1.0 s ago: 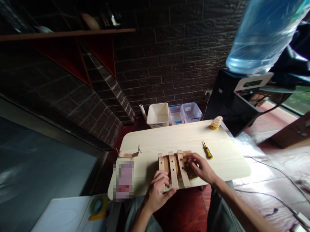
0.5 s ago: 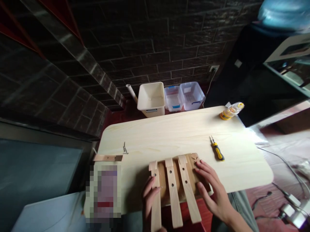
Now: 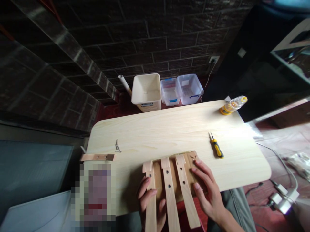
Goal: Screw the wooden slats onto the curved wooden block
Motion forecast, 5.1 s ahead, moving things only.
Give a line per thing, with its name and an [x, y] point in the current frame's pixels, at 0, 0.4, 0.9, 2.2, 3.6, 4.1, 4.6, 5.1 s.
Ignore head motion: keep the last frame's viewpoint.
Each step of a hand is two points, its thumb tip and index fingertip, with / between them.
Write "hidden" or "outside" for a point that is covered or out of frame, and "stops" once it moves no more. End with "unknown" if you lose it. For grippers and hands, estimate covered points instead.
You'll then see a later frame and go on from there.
small metal screw: hidden hidden hidden [117, 150] outside [202, 229] [198, 200] hidden
left hand: [163, 199]/[156, 192] [160, 196]/[155, 194] [160, 212]/[155, 207] [118, 147]/[116, 144] outside outside/[203, 225] [193, 207]/[193, 196] [183, 203]/[186, 196]
right hand: [198, 184]/[193, 170] [198, 186]/[194, 172] [202, 199]/[196, 182] [223, 191]/[216, 188] outside outside/[205, 222] [207, 211]/[199, 194] [199, 197]/[192, 184]

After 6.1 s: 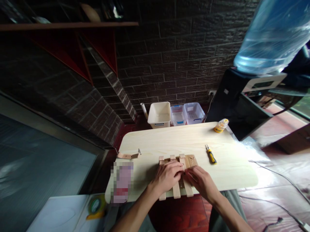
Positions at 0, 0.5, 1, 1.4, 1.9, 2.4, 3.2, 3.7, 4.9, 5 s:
left hand: [180, 173]/[187, 171] [180, 173]/[186, 174] [181, 174]/[186, 174] [183, 174]/[186, 175] [182, 176]/[186, 175] [180, 175]/[184, 175] [180, 176]/[185, 176] [180, 176]/[185, 176] [184, 178]/[187, 177] [184, 179]/[187, 177]
right hand: [189, 176]/[186, 176] [188, 177]/[185, 178] [189, 179]/[184, 178] [190, 180]/[185, 178] [188, 177]/[185, 176] [187, 174]/[184, 174] [187, 178]/[183, 179] [188, 180]/[182, 179] [192, 181]/[186, 176] [191, 181]/[187, 178]

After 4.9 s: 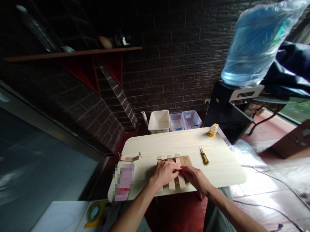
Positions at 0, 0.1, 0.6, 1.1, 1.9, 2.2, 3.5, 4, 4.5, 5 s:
right hand: [184, 174]/[180, 171] [183, 174]/[180, 173] [181, 173]/[180, 173] [182, 174]/[180, 175] [181, 177]/[178, 176] [181, 178]/[176, 176] [183, 176]/[177, 176] [182, 177]/[177, 176] [198, 165]/[195, 158] [203, 161]/[208, 162]

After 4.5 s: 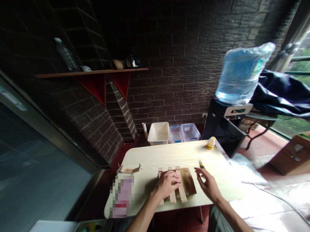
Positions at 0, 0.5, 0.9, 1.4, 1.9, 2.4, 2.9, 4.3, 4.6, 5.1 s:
yellow and black screwdriver: [202, 167] [203, 169] [203, 165] [185, 178] [184, 177] [182, 176] [183, 179] [179, 177] stops
right hand: [198, 176]/[195, 169] [203, 174]/[207, 175] [205, 168]/[206, 170] [186, 180]/[186, 178] [184, 178]/[185, 179] [183, 179]/[183, 178] [183, 183]/[184, 182] [180, 179]/[174, 170] [180, 179]/[174, 170] [183, 181]/[175, 169]

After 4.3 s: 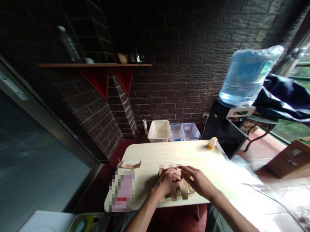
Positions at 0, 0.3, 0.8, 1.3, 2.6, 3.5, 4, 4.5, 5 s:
right hand: [184, 177]/[177, 167] [183, 176]/[177, 167] [186, 179]/[179, 166] [183, 175]/[180, 170] [183, 175]/[183, 172] [184, 179]/[185, 175] [182, 178]/[181, 173] [181, 177]/[180, 173] [182, 178]/[182, 173]

